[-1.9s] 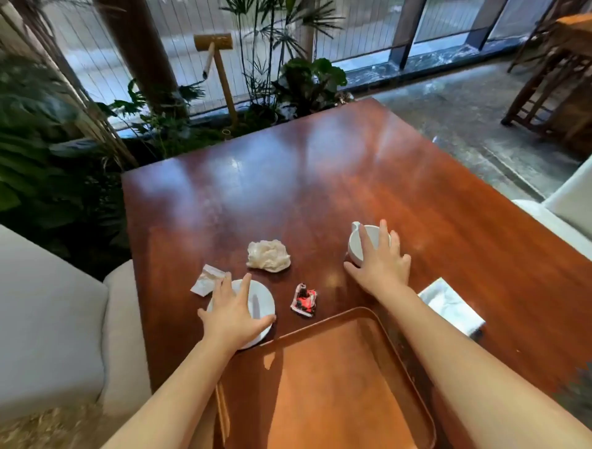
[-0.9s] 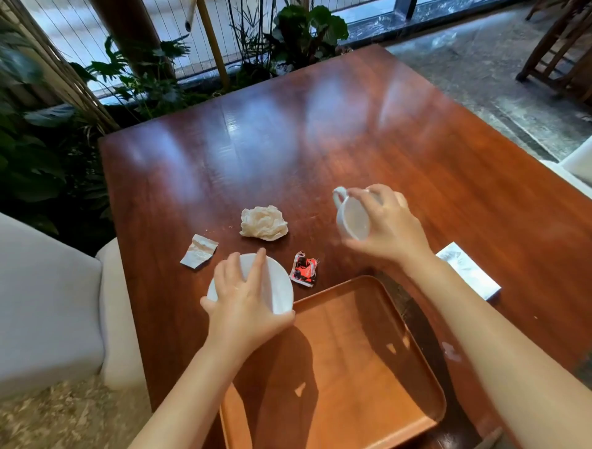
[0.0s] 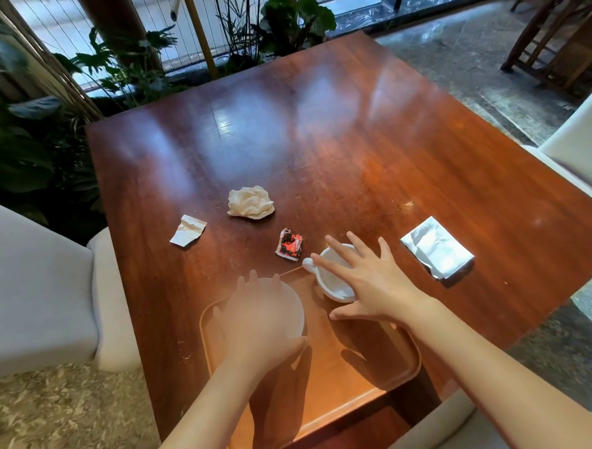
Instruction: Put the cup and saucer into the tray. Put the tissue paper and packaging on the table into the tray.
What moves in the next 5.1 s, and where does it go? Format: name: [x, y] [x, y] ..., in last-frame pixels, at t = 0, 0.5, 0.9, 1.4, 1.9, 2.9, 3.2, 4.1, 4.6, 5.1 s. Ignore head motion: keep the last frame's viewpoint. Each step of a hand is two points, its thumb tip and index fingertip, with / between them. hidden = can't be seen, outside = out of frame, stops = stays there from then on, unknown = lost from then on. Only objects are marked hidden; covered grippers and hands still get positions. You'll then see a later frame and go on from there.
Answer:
crumpled stained tissue: [251, 202] [251, 202] [253, 200] [261, 210] [323, 330] [333, 371] [316, 367] stops
folded white napkin: [438, 248] [438, 248] [428, 243] [424, 242] [383, 314] [364, 336] [365, 358] stops
small white packet: [188, 231] [188, 231] [188, 231] [188, 231] [188, 231] [188, 231] [188, 231] [201, 239] [242, 320] [266, 397]
red and black wrapper: [290, 244] [290, 244] [290, 244] [290, 244] [290, 244] [290, 244] [290, 244] [283, 246] [275, 313] [286, 397]
left hand: [309, 330]/[275, 270] [276, 235]/[270, 209] [266, 205]/[266, 187] [260, 211]/[262, 194] [322, 342]/[326, 310] [330, 385]/[327, 344] [266, 323]/[267, 296] [187, 241]/[198, 231] [224, 341]/[231, 313] [257, 421]/[255, 385]
right hand: [325, 310]/[312, 249] [387, 246]/[384, 226] [429, 263]/[423, 245] [428, 260]/[424, 250] [392, 336]/[385, 324] [363, 362]/[367, 340] [320, 301]/[317, 283] [290, 248]/[283, 239] [294, 343]/[270, 312] [300, 419]/[274, 387]

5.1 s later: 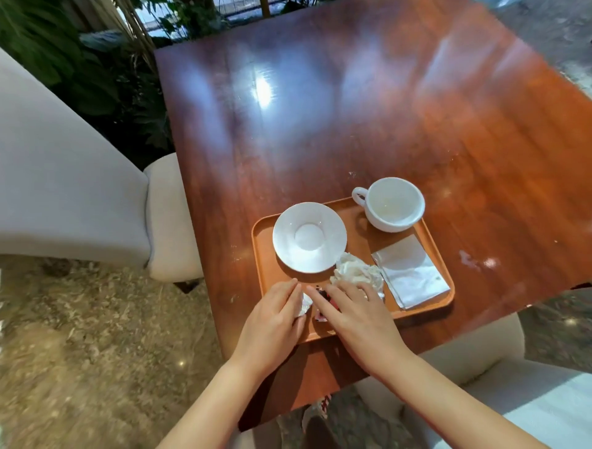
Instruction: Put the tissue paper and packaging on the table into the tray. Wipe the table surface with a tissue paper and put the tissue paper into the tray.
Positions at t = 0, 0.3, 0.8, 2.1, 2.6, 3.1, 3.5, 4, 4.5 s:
folded white napkin: [410, 271] [410, 271] [410, 271] [410, 271] [376, 196] [488, 246] [489, 245] [485, 246] [464, 255]
small white packet: [303, 303] [300, 299] [254, 231] stops
red and black wrapper: [323, 304] [325, 303] [285, 231] stops
orange-brown tray: [350, 262] [350, 262] [348, 262] [304, 201] stops
left hand: [297, 315]/[298, 287] [310, 329]/[301, 285] [312, 340]/[318, 336] [319, 301]/[322, 272] [326, 303]/[328, 266] stops
right hand: [335, 320]/[316, 289] [338, 321]/[326, 297] [407, 315]/[398, 322] [360, 221]/[354, 198] [385, 215]/[379, 204] [494, 251]/[496, 233] [475, 248]/[484, 222] [487, 251]/[488, 238] [466, 270]/[459, 262]

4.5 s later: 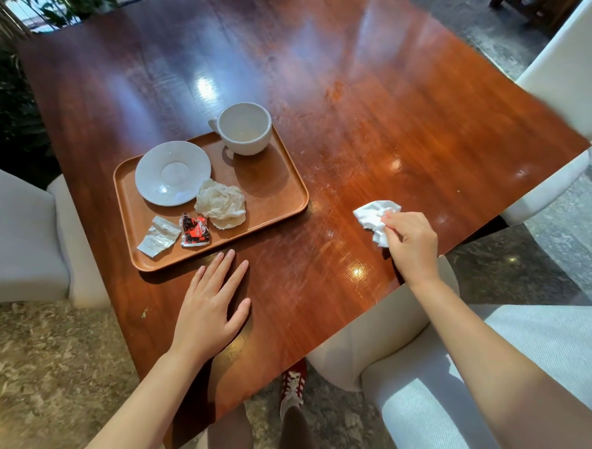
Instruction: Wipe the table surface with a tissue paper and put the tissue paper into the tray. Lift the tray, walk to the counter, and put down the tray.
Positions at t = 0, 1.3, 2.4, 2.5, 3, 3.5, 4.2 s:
white cup: [245, 129] [245, 129] [245, 129] [245, 129] [245, 129] [245, 129] [188, 133]
white saucer: [173, 173] [173, 173] [173, 173] [173, 173] [173, 173] [173, 173] [111, 189]
crumpled stained tissue: [221, 204] [221, 204] [221, 204] [221, 204] [221, 204] [221, 204] [159, 225]
folded white napkin: [377, 220] [293, 332] [266, 187] [266, 187] [269, 189] [269, 189] [222, 208]
small white packet: [159, 236] [159, 236] [159, 236] [159, 236] [159, 236] [159, 236] [92, 266]
red and black wrapper: [195, 231] [195, 231] [195, 231] [195, 231] [195, 231] [195, 231] [133, 258]
orange-brown tray: [210, 194] [210, 194] [210, 194] [210, 194] [210, 194] [211, 193] [153, 213]
left hand: [248, 297]/[244, 259] [245, 297]/[242, 259] [246, 296]/[243, 259] [246, 297]/[244, 258] [165, 249]/[156, 218] [127, 215]/[122, 210] [38, 254]/[37, 230]
right hand: [383, 235]/[375, 227] [306, 344]/[299, 328] [267, 192]/[271, 189] [267, 193]/[269, 185] [288, 171]/[288, 157] [295, 166]/[289, 165] [251, 186]/[245, 179]

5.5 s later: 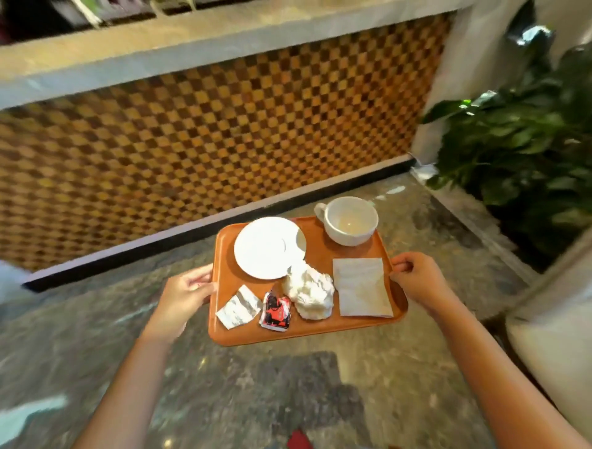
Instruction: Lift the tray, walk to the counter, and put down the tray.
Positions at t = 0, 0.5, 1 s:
white cup: [350, 220] [197, 171] [60, 149]
white saucer: [270, 247] [146, 218] [24, 203]
crumpled stained tissue: [309, 291] [192, 241] [78, 219]
folded white napkin: [362, 287] [233, 225] [116, 196]
small white packet: [239, 307] [131, 279] [18, 261]
red and black wrapper: [276, 311] [170, 271] [61, 250]
orange-brown tray: [305, 278] [189, 234] [75, 214]
left hand: [220, 284]/[223, 263] [98, 265]/[96, 247] outside
right hand: [394, 275]/[385, 271] [255, 207]/[248, 204] [144, 179]/[139, 180]

